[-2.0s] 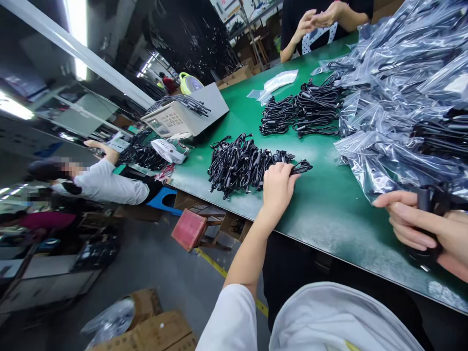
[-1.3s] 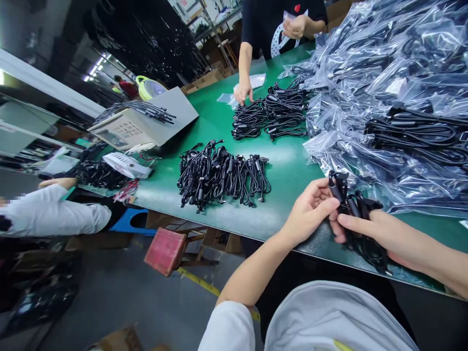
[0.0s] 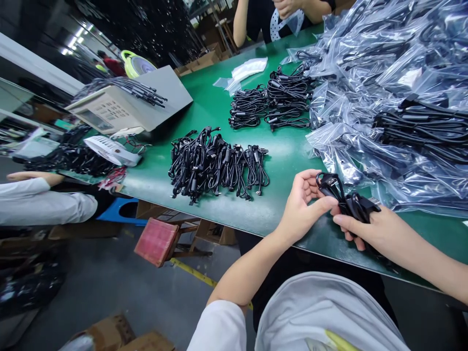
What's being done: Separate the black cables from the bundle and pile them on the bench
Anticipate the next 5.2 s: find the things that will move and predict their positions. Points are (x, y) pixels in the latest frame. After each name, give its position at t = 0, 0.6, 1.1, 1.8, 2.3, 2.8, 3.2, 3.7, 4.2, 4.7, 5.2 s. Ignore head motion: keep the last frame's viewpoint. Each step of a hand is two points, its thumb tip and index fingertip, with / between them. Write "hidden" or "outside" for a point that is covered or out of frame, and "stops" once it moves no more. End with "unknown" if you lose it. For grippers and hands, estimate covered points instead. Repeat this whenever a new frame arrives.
bunch of black cables: (364, 219) (370, 219) (412, 186) (402, 188) (401, 192) (396, 204) (386, 208) (369, 221) (361, 224) (356, 230) (363, 231)
coiled black cable: (336, 195) (350, 213) (386, 191) (379, 189) (379, 189) hidden hidden hidden hidden hidden hidden
coiled black cable: hidden hidden hidden hidden (264, 168) (255, 161) (297, 173) (335, 197) (325, 204) (323, 206) (330, 209)
left hand: (337, 193)/(321, 175) (343, 199)/(337, 180) (374, 238)/(361, 231) (370, 236)/(352, 223) (371, 235)/(353, 226) (271, 171)/(259, 163) (303, 177)/(293, 162) (332, 187)/(316, 184) (326, 195)/(313, 176) (325, 195)/(322, 185) (325, 196)/(324, 186)
right hand: (329, 218)/(334, 220) (336, 201)/(336, 210) (387, 162)/(379, 168) (382, 165)/(380, 165) (379, 167)/(377, 168) (353, 204)/(356, 198) (350, 200)/(344, 198) (339, 220)/(328, 216) (337, 229)/(327, 228) (336, 239)/(328, 238) (338, 243)/(329, 239)

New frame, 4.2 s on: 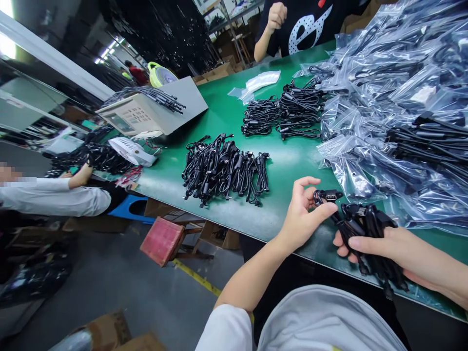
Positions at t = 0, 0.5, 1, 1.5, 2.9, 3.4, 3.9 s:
bunch of black cables: (373, 239) (369, 245) (376, 246) (381, 250) (403, 202) (391, 213) (379, 225)
coiled black cable: (338, 216) (336, 219) (344, 222) (364, 235) (378, 203) hidden hidden
coiled black cable: hidden hidden hidden hidden hidden (251, 168) (296, 173)
left hand: (338, 207)/(324, 187) (337, 207)/(333, 197) (336, 208)/(335, 198) (352, 220)/(338, 198) (380, 256)/(365, 248) (274, 178)/(260, 167) (298, 177)/(300, 175)
right hand: (349, 243)/(337, 240) (348, 253)/(339, 251) (350, 257)/(340, 252) (352, 249)/(342, 229) (380, 189)/(380, 185) unknown

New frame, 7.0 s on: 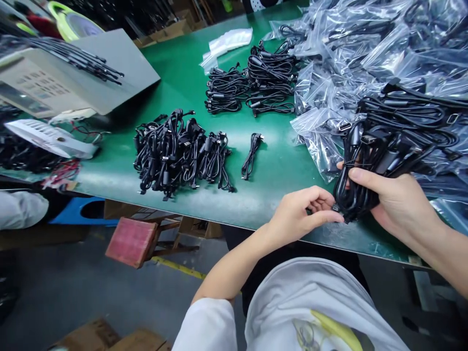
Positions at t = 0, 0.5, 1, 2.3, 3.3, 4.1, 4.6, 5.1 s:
bunch of black cables: (373, 171) (370, 172) (354, 185) (345, 201) hidden (347, 193) hidden hidden
coiled black cable: (350, 174) (347, 175) (346, 184) hidden hidden hidden hidden hidden
coiled black cable: (252, 156) (252, 156) (251, 147) (310, 188) (308, 189) stops
left hand: (350, 221)/(331, 211) (348, 218)/(331, 212) (256, 157)/(250, 145) (299, 171)/(326, 161) (303, 172)/(295, 171) (302, 173)/(299, 176) (303, 179)/(300, 173) (296, 176)/(304, 163)
right hand: (345, 168)/(351, 155) (341, 170)/(342, 162) (335, 181)/(330, 176) (322, 203)/(316, 199) unknown

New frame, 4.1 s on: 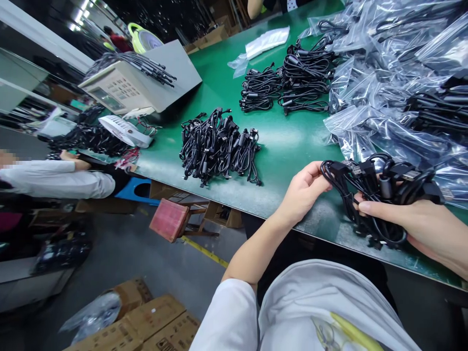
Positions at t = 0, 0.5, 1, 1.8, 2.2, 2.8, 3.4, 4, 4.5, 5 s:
bunch of black cables: (388, 198) hidden hidden (379, 199) (424, 175) (423, 177) (410, 178) (375, 123) (297, 66) (292, 53)
coiled black cable: (344, 190) (347, 192) (344, 188) (351, 194) (406, 177) (402, 167) (399, 164) hidden hidden hidden
left hand: (339, 172)/(333, 176) (341, 177)/(335, 173) (333, 174)/(340, 162) (355, 177)/(357, 160) (380, 244)/(362, 202) (359, 202)/(345, 185) (361, 203)/(345, 184) (315, 209)/(320, 199) (324, 215)/(328, 203) (321, 205)/(326, 195)

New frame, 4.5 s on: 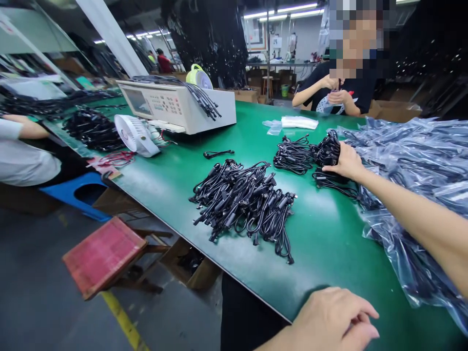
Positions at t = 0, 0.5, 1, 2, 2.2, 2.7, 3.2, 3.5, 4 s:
bunch of black cables: (327, 153) (326, 144) (330, 146) stops
coiled black cable: hidden hidden (296, 221) (390, 259) (415, 301) (406, 304) (413, 318) (410, 318) (413, 314)
coiled black cable: hidden hidden hidden (363, 270) (351, 253) stops
left hand: (382, 346)/(378, 322) (387, 335)/(381, 312) (370, 320)/(369, 304) (356, 276)/(360, 264) (411, 302)/(377, 275) (417, 308)/(386, 276) (419, 315)/(408, 290) (438, 340)/(419, 297) (415, 316)/(427, 301)
right hand: (320, 169)/(335, 142) (319, 155)/(333, 136) (286, 255)/(280, 239) (397, 277)/(383, 259) (420, 313)/(412, 301) (399, 323)/(391, 324) (402, 327)/(381, 309) (408, 326)/(414, 350) (408, 328)/(403, 333)

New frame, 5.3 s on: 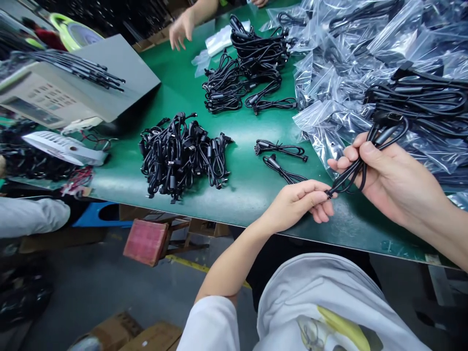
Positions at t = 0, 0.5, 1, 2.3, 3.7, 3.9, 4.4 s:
coiled black cable: (366, 156) (365, 158) hidden (324, 199) (325, 202) (326, 204) (334, 193)
coiled black cable: (281, 149) (281, 149) (281, 149) (298, 193) (297, 195) (297, 195) (302, 189)
left hand: (337, 192)/(336, 198) (332, 191)/(334, 197) (313, 184)/(319, 185) (281, 189)/(279, 181) (290, 184)/(287, 173) (271, 172)/(287, 174) (286, 188)/(279, 174)

